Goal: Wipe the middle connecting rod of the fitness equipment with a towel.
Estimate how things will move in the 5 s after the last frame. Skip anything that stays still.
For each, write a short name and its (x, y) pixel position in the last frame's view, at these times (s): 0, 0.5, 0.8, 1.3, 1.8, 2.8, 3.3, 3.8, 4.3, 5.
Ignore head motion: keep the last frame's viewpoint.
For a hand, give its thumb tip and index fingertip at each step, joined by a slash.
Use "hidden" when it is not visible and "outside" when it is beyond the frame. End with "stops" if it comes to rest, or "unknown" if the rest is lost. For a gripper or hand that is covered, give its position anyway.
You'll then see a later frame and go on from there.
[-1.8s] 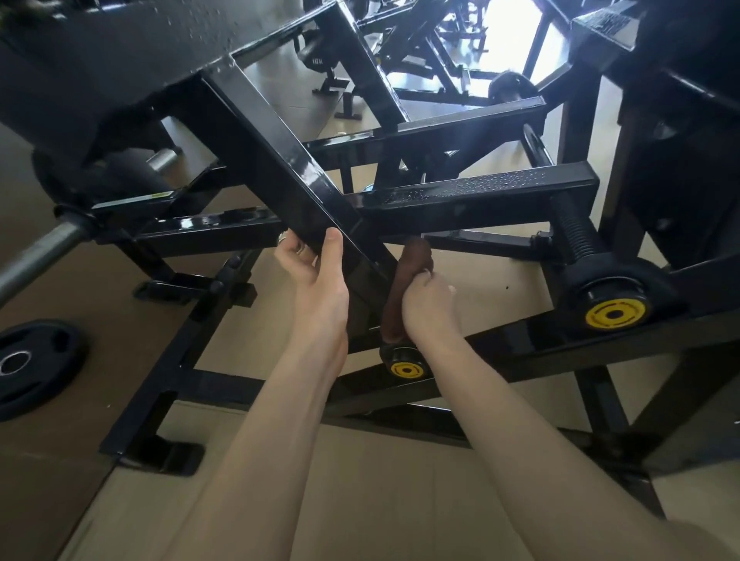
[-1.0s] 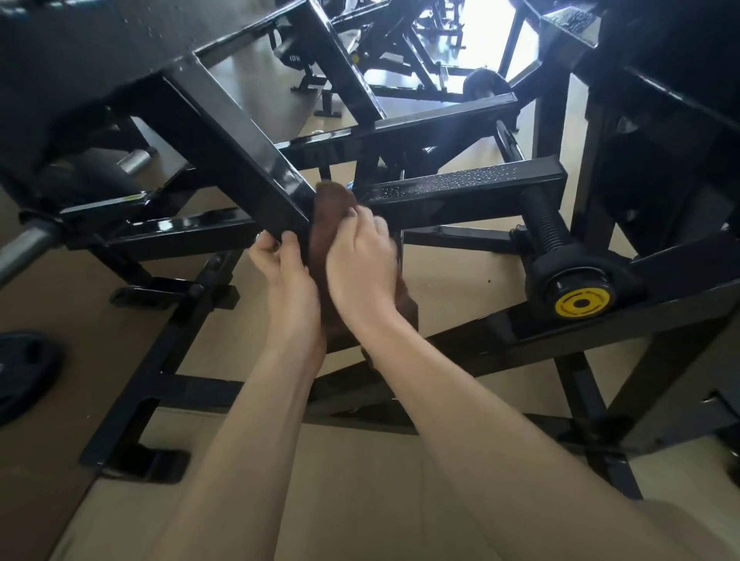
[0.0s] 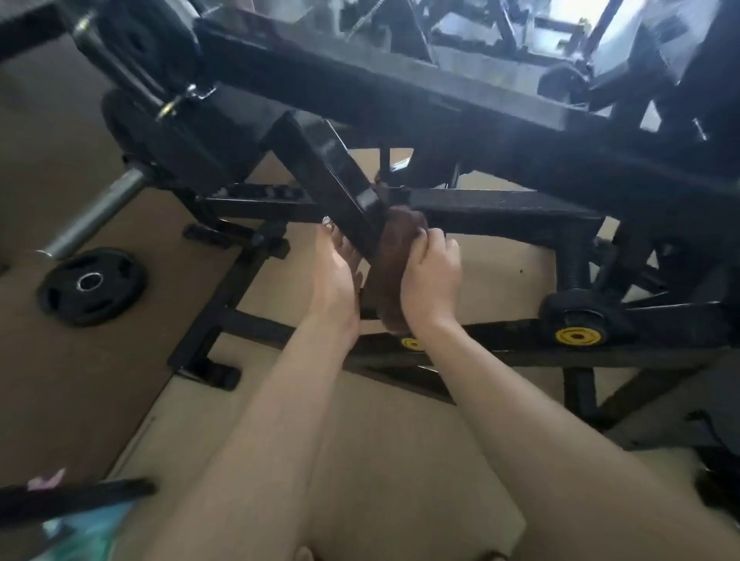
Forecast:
brown towel: (394, 266) (408, 340) hidden outside outside outside (707, 183) (718, 216) (688, 180) (668, 170)
left hand: (326, 223)/(356, 220) (332, 207)/(389, 243) outside outside/(721, 112) (729, 126)/(689, 182) (698, 151)/(709, 175) (698, 145)/(709, 174) (692, 152)/(708, 173) (685, 160)/(704, 184) (691, 155)/(721, 168)
right hand: (420, 230)/(409, 243) (462, 263)/(415, 302) outside outside outside outside/(719, 226) (695, 208)/(679, 173) (700, 201)/(669, 197) (694, 168)/(673, 157) (681, 141)/(661, 150)

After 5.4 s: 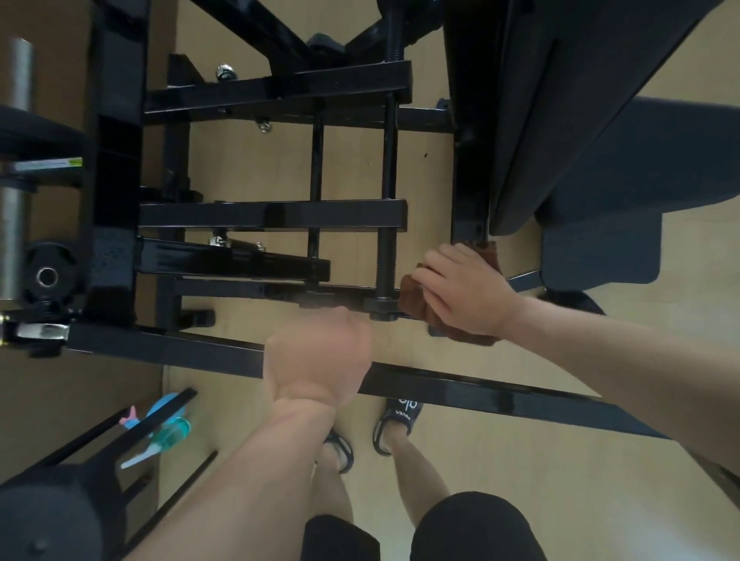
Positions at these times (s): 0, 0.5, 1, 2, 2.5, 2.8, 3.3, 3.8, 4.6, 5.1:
brown towel: (430, 301) (422, 286) (417, 234) (114, 261) (68, 227) (71, 230) (80, 175) (87, 227) (86, 209) (84, 40)
left hand: (354, 315)/(349, 345) (352, 314)/(347, 344) (353, 318)/(348, 346) (77, 273)/(70, 274) (22, 257)/(59, 278) (22, 249)/(59, 276) outside/(47, 281) outside/(42, 282) (23, 265)/(54, 286) (12, 260)/(58, 285)
right hand: (422, 288)/(419, 285) (421, 277)/(415, 271) (414, 209)/(410, 205) (127, 206)/(116, 200) (74, 219)/(86, 192) (71, 228)/(94, 185) (70, 152)/(75, 85) (72, 247)/(82, 176) (76, 220)/(80, 170) (74, 44)/outside

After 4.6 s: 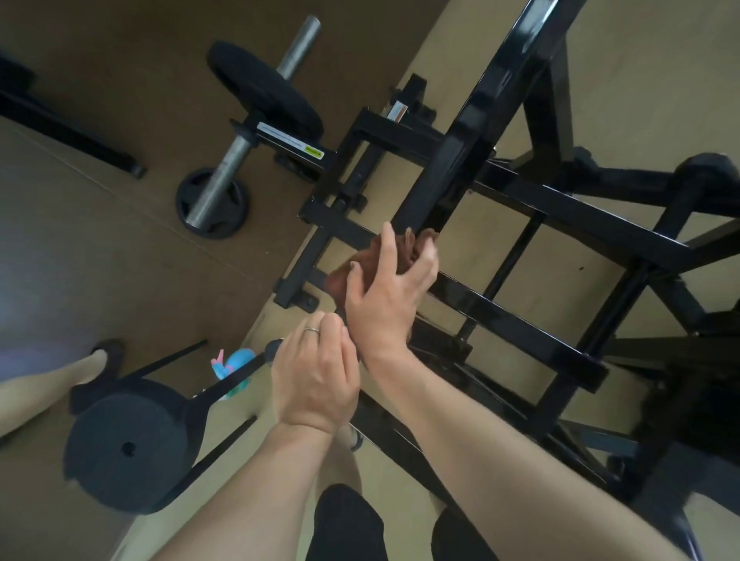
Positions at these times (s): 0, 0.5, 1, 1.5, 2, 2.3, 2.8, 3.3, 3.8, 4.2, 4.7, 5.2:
brown towel: (368, 264) (447, 126) (369, 255) (451, 126) (452, 121) (504, 35) (458, 117) (519, 15) (482, 75) (489, 63) (494, 53) (472, 89)
left hand: (337, 323)/(335, 337) (340, 324)/(337, 338) (345, 318)/(342, 337) (406, 209)/(389, 209) (402, 210)/(399, 217) (402, 210)/(398, 216) (407, 207)/(402, 212) (404, 205)/(401, 214) (407, 203)/(404, 212) (411, 202)/(402, 210) (402, 208)/(397, 211) (398, 210)/(396, 216)
right hand: (355, 268)/(383, 231) (438, 128)/(479, 85) (352, 263)/(386, 214) (440, 124)/(486, 78) (450, 116)/(481, 84) (516, 20)/outside (449, 115)/(467, 95) (522, 4)/outside (476, 71)/(496, 46) (489, 57)/(502, 44) (497, 41)/(512, 25) (474, 81)/(489, 65)

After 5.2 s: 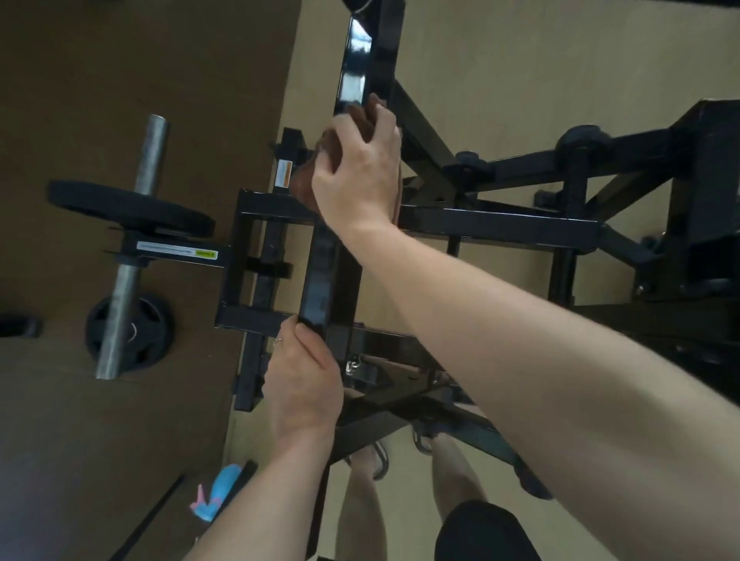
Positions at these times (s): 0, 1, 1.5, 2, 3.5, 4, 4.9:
brown towel: (324, 164) (373, 335) (438, 355) (412, 355) (362, 346) (479, 362) (457, 323)
left hand: (296, 326)/(302, 321) (344, 286)/(303, 275) (342, 286)/(303, 278) (341, 285)/(306, 278) (341, 285)/(305, 276) (340, 284)/(302, 277) (360, 220)/(309, 191)
right hand: (321, 157)/(330, 136) (344, 331)/(345, 318) (430, 355)/(427, 340) (392, 346)/(396, 333) (347, 341)/(343, 323) (464, 358)/(465, 343) (451, 312)/(450, 303)

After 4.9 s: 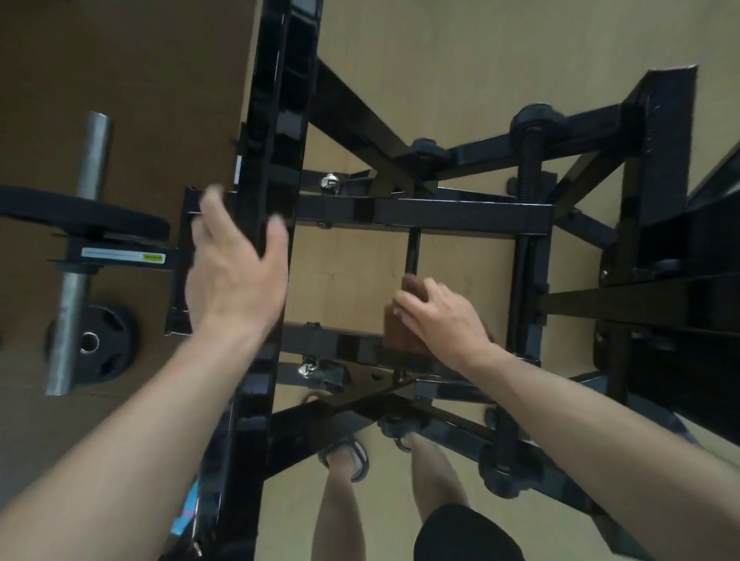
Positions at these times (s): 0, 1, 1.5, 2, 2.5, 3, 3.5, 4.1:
brown towel: (408, 318) (484, 211) (353, 205) (483, 211) (344, 206) (468, 208) (339, 209) (394, 204)
left hand: (274, 212)/(218, 183) (293, 162)/(245, 147) (293, 162)/(246, 148) (294, 161)/(247, 149) (292, 162)/(243, 148) (293, 159)/(246, 144) (291, 164)/(248, 150) (294, 163)/(243, 144)
right hand: (399, 307)/(402, 298) (482, 200)/(488, 184) (331, 197)/(336, 190) (476, 196)/(485, 187) (329, 198)/(330, 186) (461, 193)/(472, 182) (328, 198)/(331, 189) (386, 191)/(396, 187)

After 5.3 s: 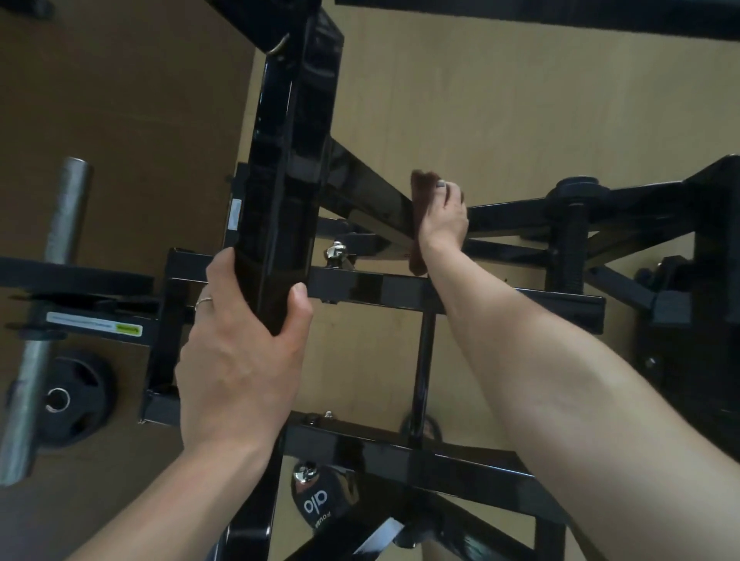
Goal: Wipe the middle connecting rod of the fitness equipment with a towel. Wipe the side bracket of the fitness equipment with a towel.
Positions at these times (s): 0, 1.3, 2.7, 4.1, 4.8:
brown towel: (422, 214) (440, 213) (334, 213) hidden hidden
right hand: (444, 185)/(436, 191) (441, 211)/(458, 228) (361, 180)/(357, 191) unknown

